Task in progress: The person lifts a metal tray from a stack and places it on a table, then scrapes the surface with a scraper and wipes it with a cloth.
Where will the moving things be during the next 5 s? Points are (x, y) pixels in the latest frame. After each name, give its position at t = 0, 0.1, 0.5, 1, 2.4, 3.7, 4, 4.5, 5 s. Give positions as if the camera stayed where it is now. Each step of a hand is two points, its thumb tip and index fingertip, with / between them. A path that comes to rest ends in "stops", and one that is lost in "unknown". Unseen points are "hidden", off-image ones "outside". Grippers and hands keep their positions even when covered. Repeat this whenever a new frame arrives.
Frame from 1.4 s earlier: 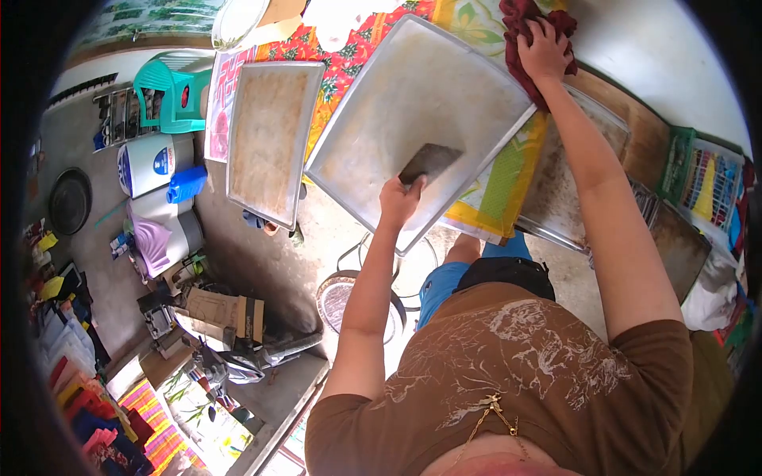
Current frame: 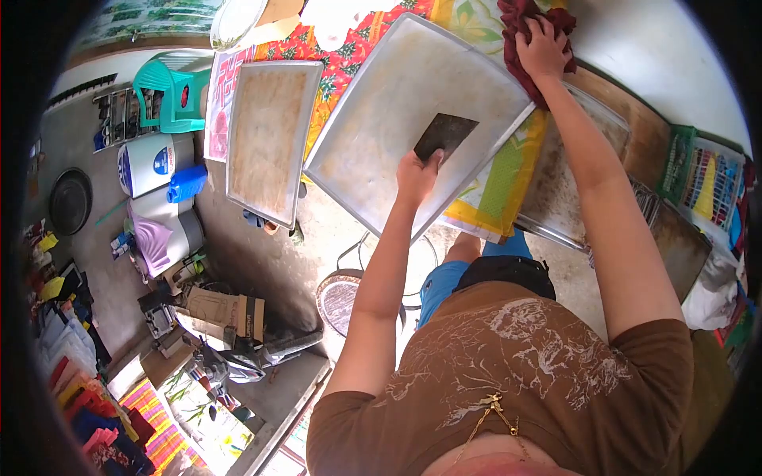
dark flat metal scraper: (444, 138) (454, 150) (407, 191) (414, 175) (377, 123) (411, 113) (410, 111) (416, 99) (427, 88)
left hand: (442, 156)/(437, 159) (444, 162)/(438, 166) (406, 204)/(406, 202) (411, 191)/(408, 187) (377, 132)/(376, 132) (404, 130)/(399, 130) (405, 129)/(400, 130) (416, 115)/(412, 116) (426, 101)/(423, 106)

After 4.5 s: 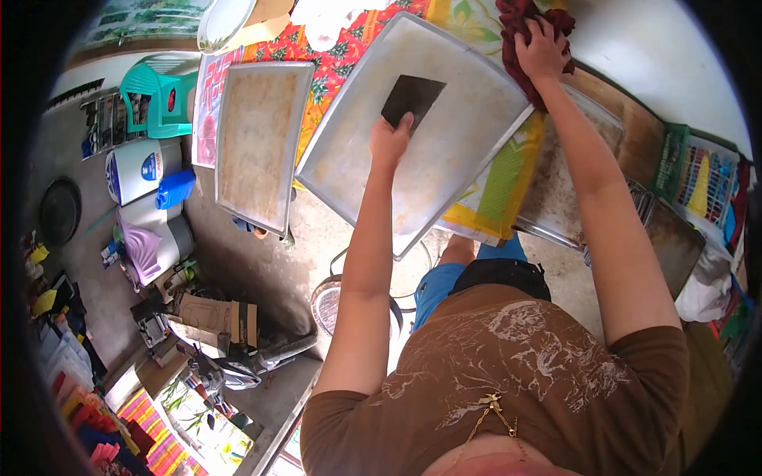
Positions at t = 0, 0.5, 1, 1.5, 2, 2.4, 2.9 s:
dark flat metal scraper: (412, 101) (423, 90) (393, 72) (378, 58) (366, 52) (379, 47) (418, 72)
left hand: (412, 117)/(407, 118) (423, 103)/(420, 108) (392, 83)/(389, 83) (379, 66)/(374, 70) (367, 60)/(360, 61) (377, 61)/(374, 59) (407, 81)/(404, 80)

